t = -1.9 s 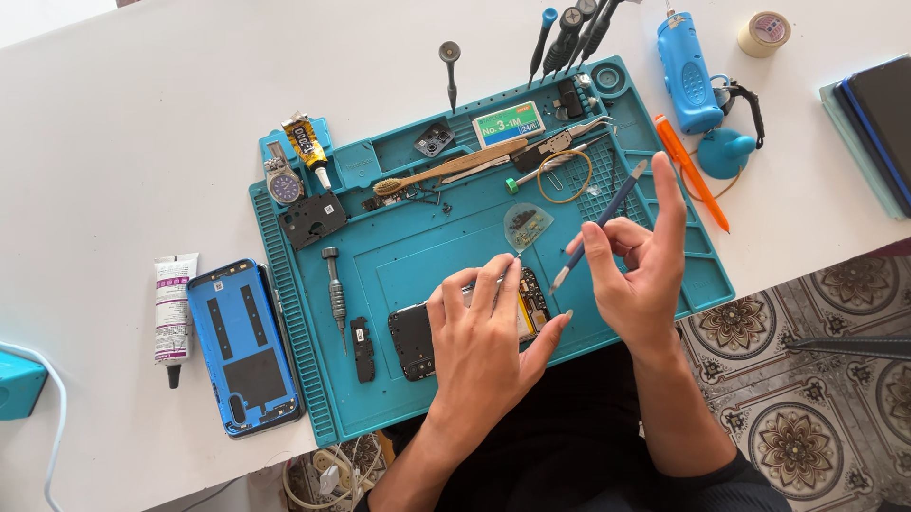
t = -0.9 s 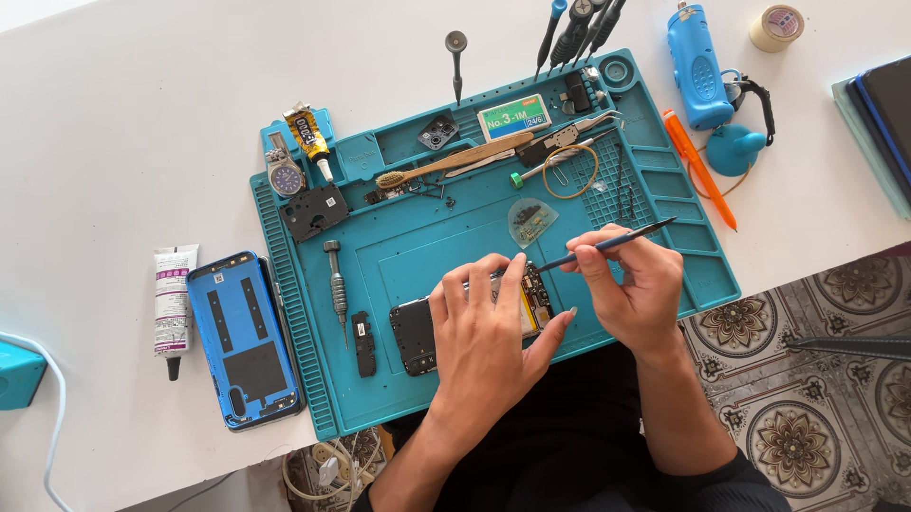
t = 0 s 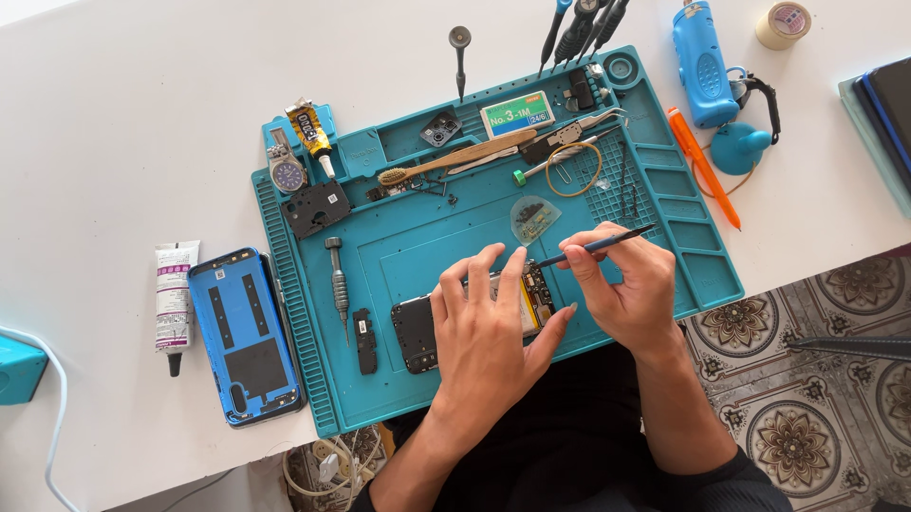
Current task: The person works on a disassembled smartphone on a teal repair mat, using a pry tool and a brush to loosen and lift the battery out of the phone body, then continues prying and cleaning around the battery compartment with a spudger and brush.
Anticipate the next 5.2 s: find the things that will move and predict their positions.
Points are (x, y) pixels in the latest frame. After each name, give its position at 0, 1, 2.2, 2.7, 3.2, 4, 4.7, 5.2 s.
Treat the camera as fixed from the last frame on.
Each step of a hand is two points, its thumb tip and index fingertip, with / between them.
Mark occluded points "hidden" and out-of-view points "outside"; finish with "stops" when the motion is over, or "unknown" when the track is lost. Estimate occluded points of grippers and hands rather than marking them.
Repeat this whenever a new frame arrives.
blue metal-tipped pry tool: (594, 247) (560, 257) (566, 266) (562, 261) (570, 260) (576, 252) stops
left hand: (567, 313)/(516, 251) (554, 314)/(534, 258) (560, 315)/(540, 263) (564, 317)/(538, 258) (564, 318)/(536, 258) (565, 319)/(538, 258) (564, 315)/(526, 250) (564, 315)/(526, 252)
right hand: (566, 246)/(569, 244) (550, 261)/(559, 243) (548, 266)/(560, 247) (551, 263)/(556, 234) (567, 262)/(575, 244) (550, 256)/(553, 232) (563, 256)/(565, 233) (562, 255)/(562, 235)

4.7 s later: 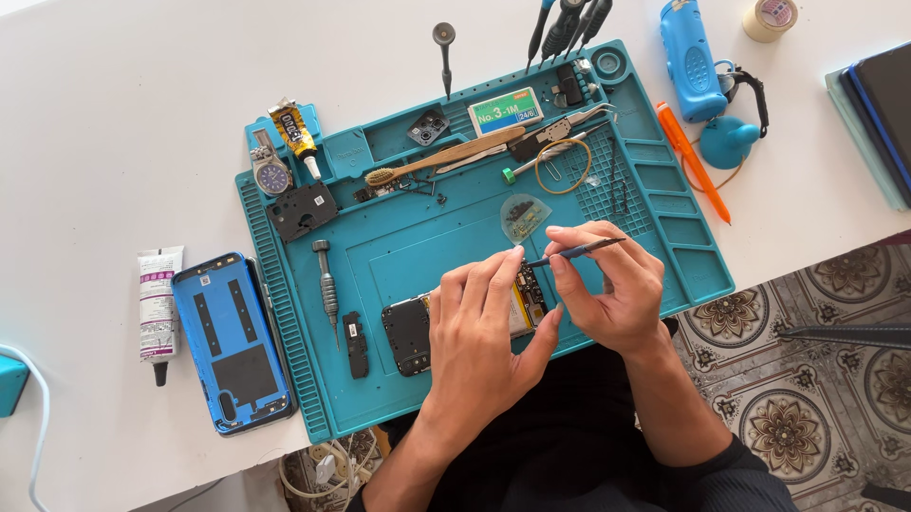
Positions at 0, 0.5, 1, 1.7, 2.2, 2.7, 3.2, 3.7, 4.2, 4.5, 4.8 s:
blue metal-tipped pry tool: (575, 252) (573, 252) (563, 254) (503, 288) (498, 305) (488, 307) (478, 305) (488, 302) stops
curved metal tweezers: (578, 119) (578, 119) (578, 119) (572, 120) (568, 120) (703, 167) (545, 260) stops
black phone speaker module: (541, 141) (541, 141) (541, 141) (541, 141) (550, 134) (633, 189) (609, 242) (590, 285) (602, 281) (619, 302) (627, 306)
left hand: (556, 313)/(517, 249) (556, 314)/(517, 251) (557, 317)/(528, 262) (522, 289)/(516, 275) (526, 296)/(522, 279) (525, 298)/(521, 285) (516, 297)/(513, 282) (522, 298)/(518, 286) stops
right hand: (554, 254)/(556, 231) (553, 253)/(553, 233) (551, 255)/(544, 219) (563, 180)/(544, 158) (594, 114)/(595, 101) (671, 180)/(679, 161) (580, 244)/(577, 236) (601, 296)/(612, 269) (617, 296)/(611, 268) (627, 315)/(623, 282) (633, 314)/(641, 289)

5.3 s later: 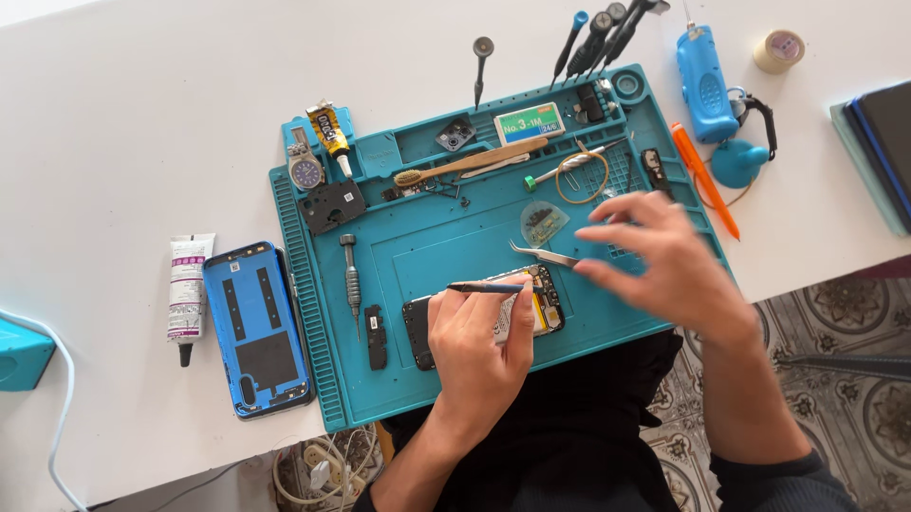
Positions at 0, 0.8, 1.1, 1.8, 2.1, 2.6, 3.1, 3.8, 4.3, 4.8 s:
blue metal-tipped pry tool: (488, 289) (519, 257) (522, 252) (523, 252) (523, 252) (524, 252) (522, 251) (457, 312) (461, 298) (480, 299)
curved metal tweezers: (558, 259) (638, 246) (605, 269) (596, 268) (595, 269) (605, 262) (599, 232) (535, 201) (512, 197) (609, 227)
left hand: (530, 295)/(525, 283) (537, 293)/(531, 271) (537, 292)/(530, 279) (539, 291)/(529, 283) (539, 293)/(530, 284) (540, 292)/(528, 282) (540, 293)/(529, 286) (502, 321)/(513, 320) (500, 315)/(514, 313) (519, 310)/(520, 308)
right hand: (585, 263)/(585, 235) (617, 260)/(622, 244) (582, 277)/(583, 260) (576, 277)/(575, 262) (574, 277)/(574, 263) (580, 272)/(582, 259) (572, 239)/(573, 229) (518, 210)/(515, 203) (495, 210)/(494, 197) (582, 237)/(582, 217)

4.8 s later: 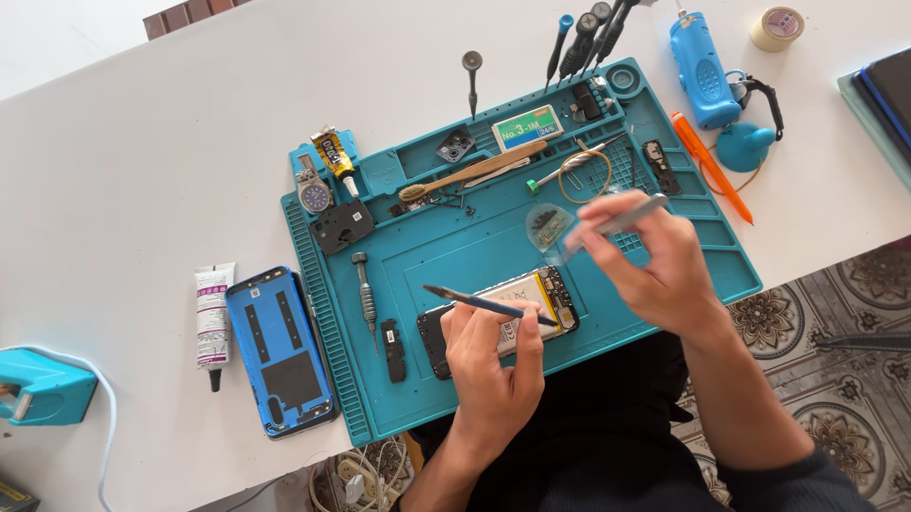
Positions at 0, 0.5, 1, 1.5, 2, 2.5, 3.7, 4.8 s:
blue metal-tipped pry tool: (491, 306) (500, 287) (503, 287) (503, 289) (506, 297) (501, 289) stops
curved metal tweezers: (612, 225) (615, 243) (611, 244) (619, 240) (608, 244) (604, 239) (604, 252) (614, 253)
left hand: (531, 313)/(532, 312) (541, 297)/(534, 292) (543, 297)/(536, 288) (541, 296)/(535, 286) (540, 295)/(535, 280) (538, 294)/(529, 277) (539, 288)/(526, 282) (537, 289)/(526, 284)
right hand: (589, 236)/(587, 215) (598, 254)/(592, 239) (589, 260)/(588, 244) (594, 253)/(593, 237) (587, 262)/(585, 243) (586, 255)/(581, 230) (586, 268)/(584, 262) (590, 269)/(584, 253)

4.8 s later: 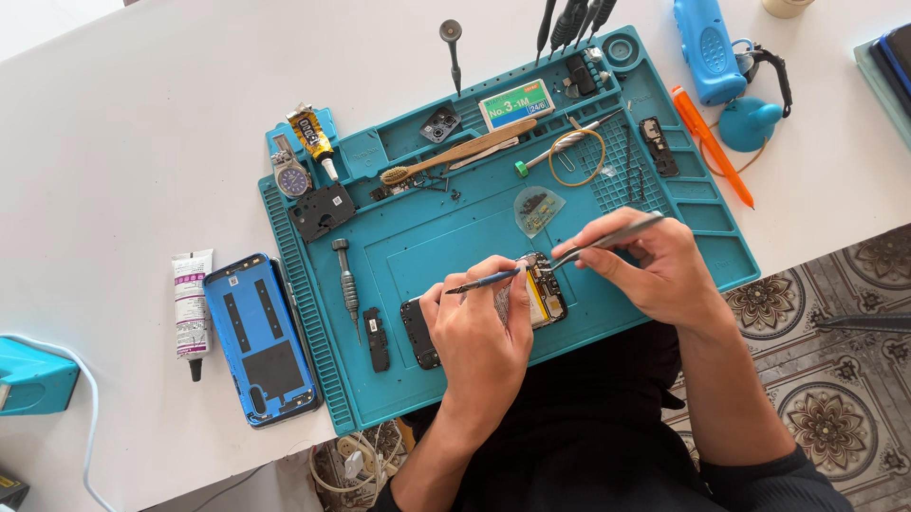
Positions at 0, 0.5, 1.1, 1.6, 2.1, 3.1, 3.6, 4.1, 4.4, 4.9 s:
blue metal-tipped pry tool: (485, 282) (488, 277) (550, 285) (554, 264) (605, 272) (607, 273) (606, 265) (609, 262) (609, 264) (618, 257)
curved metal tweezers: (605, 240) (593, 215) (580, 187) (561, 216) stops
left hand: (525, 277)/(514, 271) (527, 278)/(518, 268) (567, 311)/(568, 285) (559, 305)/(549, 288) (573, 314)/(552, 286) (572, 317)/(553, 288) (574, 316)/(553, 287) (570, 315)/(551, 286) (572, 318)/(547, 285) (562, 317)/(533, 270)
right hand: (581, 255)/(575, 239) (586, 255)/(574, 215) (563, 238)/(566, 216) (545, 291)/(550, 270) (597, 274)/(603, 267) (598, 277)/(611, 267) (605, 278)/(611, 257) (599, 274)/(598, 257) (600, 277)/(597, 261) (613, 269)/(612, 251)

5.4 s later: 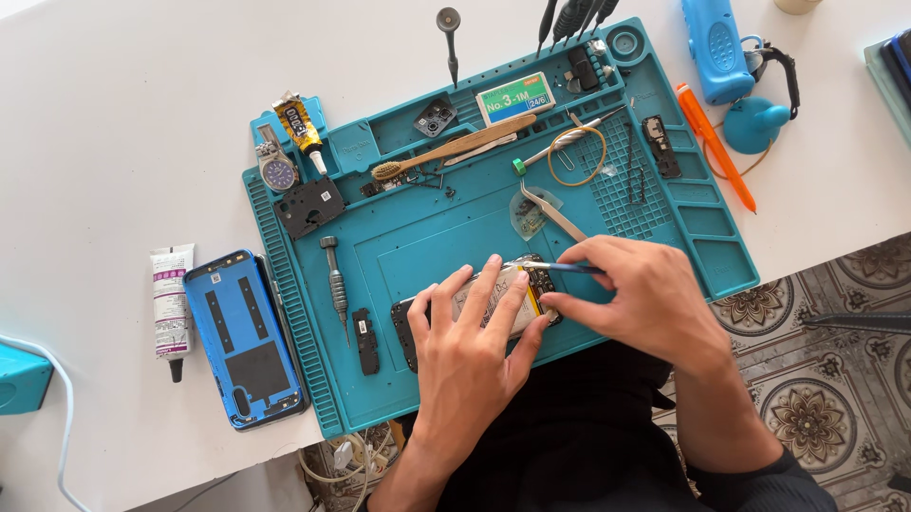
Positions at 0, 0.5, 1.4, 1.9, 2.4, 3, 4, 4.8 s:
blue metal-tipped pry tool: (562, 266) (561, 269) (564, 256) (580, 289) (576, 296) (509, 138) (536, 110) (562, 148)
small phone circuit board: (544, 286) (544, 287) (541, 245) (543, 293) (535, 302) (524, 308) (522, 291) hidden
bamboo toothbrush: (454, 146) (454, 146) (454, 146) (454, 146) (454, 146) (447, 151) (482, 104) (480, 230)
left hand: (542, 320)/(519, 274) (539, 317)/(521, 272) (546, 318)/(511, 260) (529, 305)/(504, 270) (522, 311)/(512, 298) (511, 315)/(498, 307) (496, 302)/(484, 295) (424, 298)/(426, 285)
right hand: (549, 298)/(569, 260) (557, 289)/(569, 279) (559, 259)/(562, 240) (566, 286)/(558, 274) (561, 306)/(554, 279) (509, 149)/(496, 123) (538, 120)/(525, 100) (538, 169)/(533, 170)

